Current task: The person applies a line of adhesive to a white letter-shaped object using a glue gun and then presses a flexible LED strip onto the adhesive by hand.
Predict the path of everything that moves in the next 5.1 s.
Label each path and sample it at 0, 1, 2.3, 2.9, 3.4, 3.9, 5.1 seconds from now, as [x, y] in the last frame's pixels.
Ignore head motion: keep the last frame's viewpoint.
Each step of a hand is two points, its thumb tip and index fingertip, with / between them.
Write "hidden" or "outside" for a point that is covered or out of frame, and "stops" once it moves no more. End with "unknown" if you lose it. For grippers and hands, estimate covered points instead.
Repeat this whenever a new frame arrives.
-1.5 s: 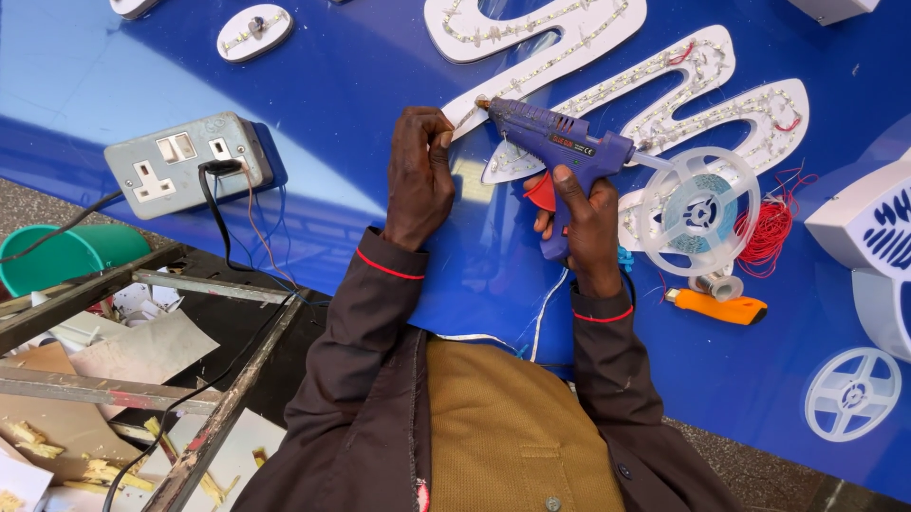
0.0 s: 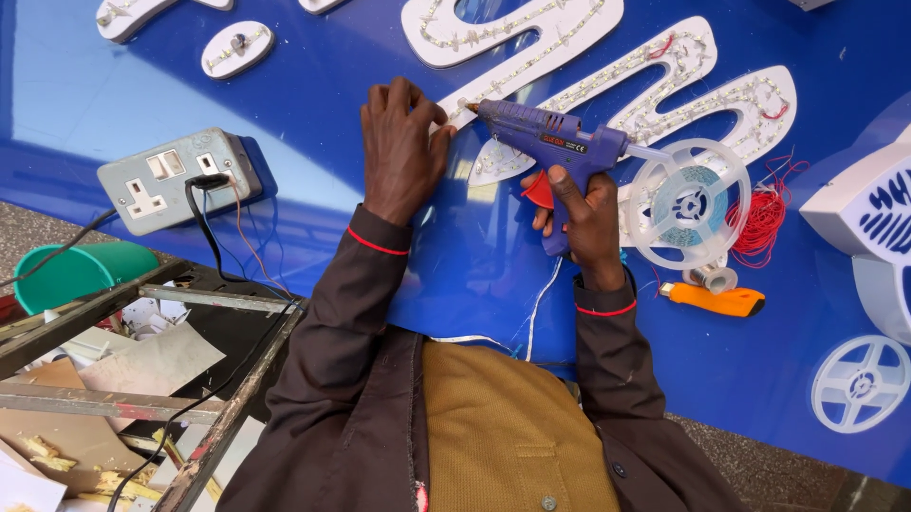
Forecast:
blue hot glue gun: [555, 141] [556, 138] [581, 140] [565, 129] [564, 130] [629, 141] [592, 112]
left hand: [451, 131]/[438, 128] [449, 123]/[445, 128] [451, 116]/[449, 119] [452, 124]/[445, 133] [452, 123]/[444, 132] [465, 118]/[458, 125] [451, 103]/[453, 102]
right hand: [552, 167]/[527, 187] [548, 158]/[531, 185] [575, 166]/[547, 182] [552, 154]/[535, 174] [554, 152]/[540, 172] [622, 164]/[593, 179] [587, 132]/[565, 153]

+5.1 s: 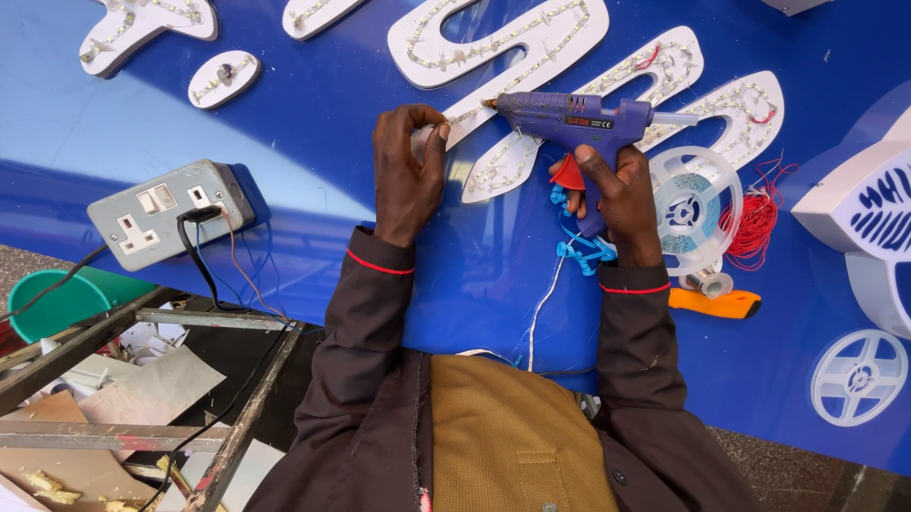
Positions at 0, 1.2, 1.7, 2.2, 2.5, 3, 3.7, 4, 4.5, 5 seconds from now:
blue hot glue gun: [581, 124] [584, 126] [636, 123] [655, 111] [652, 97] [642, 88] [650, 86] [643, 93] [646, 96] [618, 119]
flexible white LED strip: [507, 80] [514, 85] [517, 81] [540, 78] [542, 73] [525, 77] [517, 79] [516, 86] [514, 88] [535, 89]
left hand: [439, 120]/[441, 120] [455, 122]/[422, 105] [462, 116]/[427, 107] [488, 97]/[448, 97] [502, 95]/[459, 95] [472, 110]/[427, 110] [457, 112]/[413, 113] [458, 113]/[414, 116] [463, 115]/[421, 116] [490, 120]/[449, 122]
right hand: [577, 144]/[557, 164] [579, 147]/[557, 169] [630, 151]/[604, 162] [648, 135]/[622, 148] [645, 120]/[624, 132] [634, 115]/[619, 129] [636, 109]/[620, 129] [631, 110]/[612, 136] [632, 120]/[609, 142] [597, 142]/[590, 170]

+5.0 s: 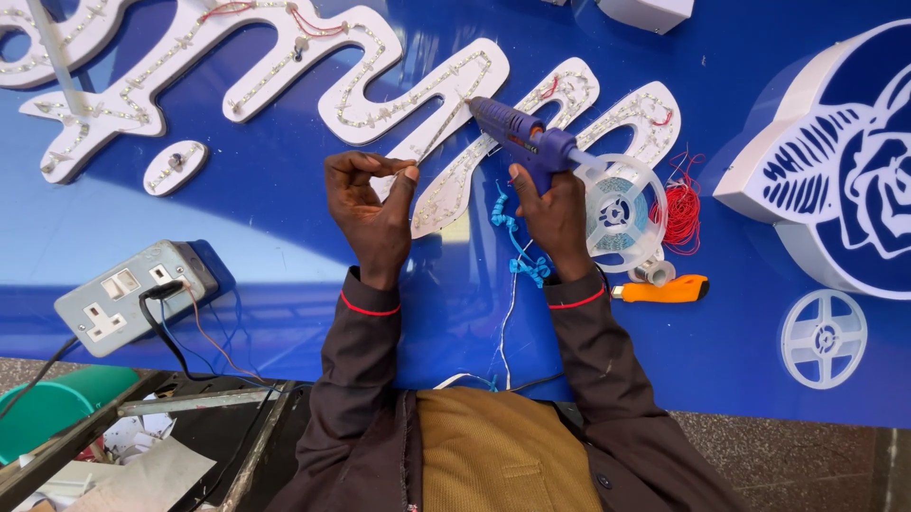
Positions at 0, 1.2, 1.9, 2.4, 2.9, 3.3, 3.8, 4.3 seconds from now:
blue hot glue gun: [530, 142] [565, 96] [528, 101] [526, 92] [527, 93] [534, 95] [532, 101] [508, 111]
flexible white LED strip: [443, 129] [389, 118] [378, 66] [366, 45] [367, 81] [371, 93] stops
left hand: [410, 161]/[374, 169] [321, 145]/[272, 176] [314, 71]/[263, 79] [309, 92]/[260, 73] [314, 115]/[285, 88] [328, 121]/[299, 93] [329, 117]/[307, 88] [338, 119]/[317, 92]
right hand: [516, 165]/[518, 190] [551, 114]/[538, 130] [517, 122]/[513, 133] [520, 112]/[518, 121] [520, 114]/[515, 127] [527, 119]/[517, 138] [523, 123]/[511, 143] [491, 147]/[503, 160]

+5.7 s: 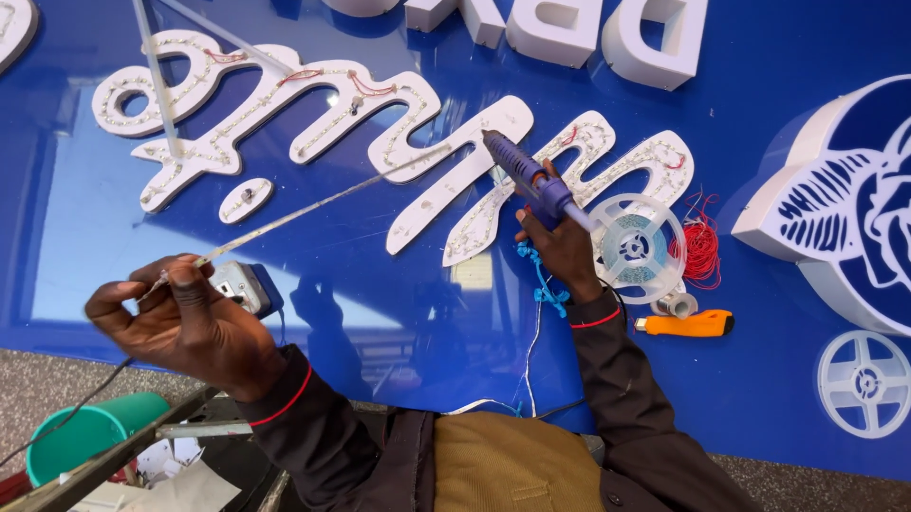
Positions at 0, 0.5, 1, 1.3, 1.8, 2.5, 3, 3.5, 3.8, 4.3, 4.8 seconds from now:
blue hot glue gun: [531, 179] [524, 165] [518, 152] [527, 152] [524, 154] [525, 149] [525, 152] [522, 158] [543, 164] [510, 162] [517, 164]
flexible white LED strip: [325, 201] [318, 186] [307, 145] [352, 171] [377, 181] [373, 179] [372, 181] [370, 179] [347, 180] [333, 176] [324, 192]
left hand: [178, 259]/[143, 290] [172, 227]/[124, 268] [207, 183]/[156, 190] [317, 175]/[280, 162] [357, 163]/[327, 143] [345, 165]/[320, 147] [342, 163]/[319, 146] [327, 164]/[305, 144] [254, 181]/[220, 172] [239, 216]/[198, 204] [197, 248]/[156, 252]
right hand: [518, 210]/[526, 180] [522, 188]/[513, 177] [518, 172]/[514, 167] [525, 171]/[524, 176] [524, 174]/[521, 179] [523, 169]/[524, 172] [520, 173]/[527, 180] [516, 180]/[524, 192] [543, 192]/[534, 201] [509, 179]/[512, 188] [512, 187]/[512, 187]

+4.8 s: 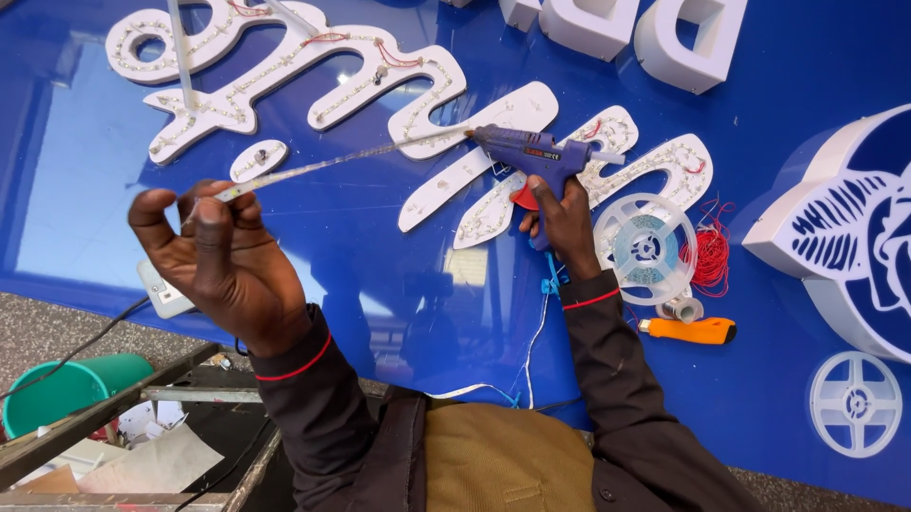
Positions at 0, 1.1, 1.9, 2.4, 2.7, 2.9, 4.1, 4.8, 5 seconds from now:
blue hot glue gun: [538, 154] [523, 159] [526, 151] [523, 144] [523, 141] [524, 141] [525, 143] [531, 149] [518, 152]
flexible white LED strip: [347, 158] [423, 88] [407, 81] [385, 59] [380, 59] [382, 58] [385, 85] stops
left hand: [214, 201]/[171, 200] [378, 132]/[355, 80] [379, 100]/[366, 59] [388, 84]/[376, 51] [381, 85]/[371, 52] [380, 89]/[370, 54] [358, 91]/[346, 54] stops
right hand: [531, 176]/[529, 178] [520, 179]/[511, 185] [522, 170]/[521, 180] [516, 165]/[525, 168] [517, 162]/[529, 155] [519, 162]/[531, 152] [520, 165]/[532, 162] [524, 172]/[536, 166] [513, 174]/[520, 177]

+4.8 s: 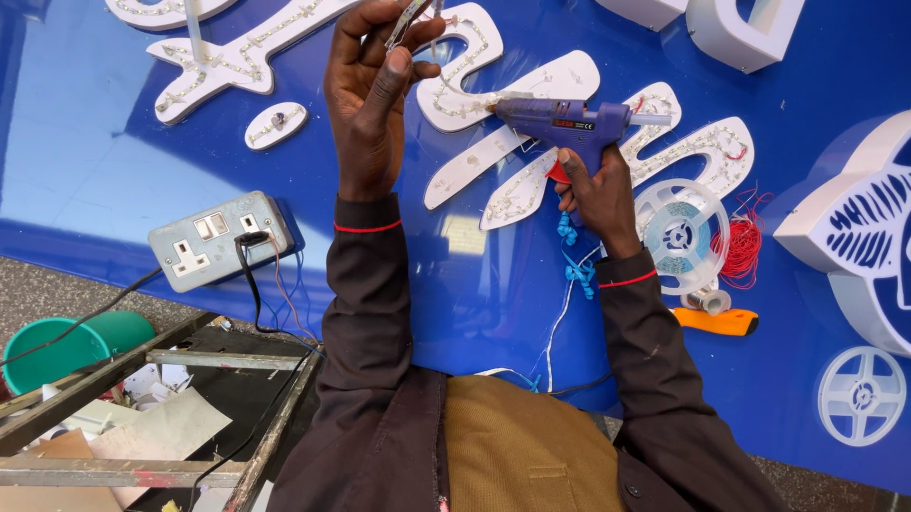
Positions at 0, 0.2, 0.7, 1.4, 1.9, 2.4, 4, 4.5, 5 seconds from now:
blue hot glue gun: [568, 124] [554, 127] [559, 126] [563, 147] [581, 161] [543, 145] [540, 134] [520, 112] [520, 111]
flexible white LED strip: [433, 51] [428, 46] [433, 51] [429, 61] [255, 142] [263, 147] hidden [242, 180] [391, 190]
left hand: [404, 57]/[393, 12] [403, 56]/[390, 15] [406, 58]/[398, 16] [348, 53]/[317, 26] [64, 185]/[22, 151] outside unknown
right hand: [560, 149]/[570, 143] [548, 151]/[552, 153] [551, 151]/[557, 155] [557, 172]/[558, 172] [575, 188]/[568, 189] [539, 172]/[542, 169] [537, 159]/[536, 159] [517, 136]/[520, 135] [513, 132]/[525, 148]

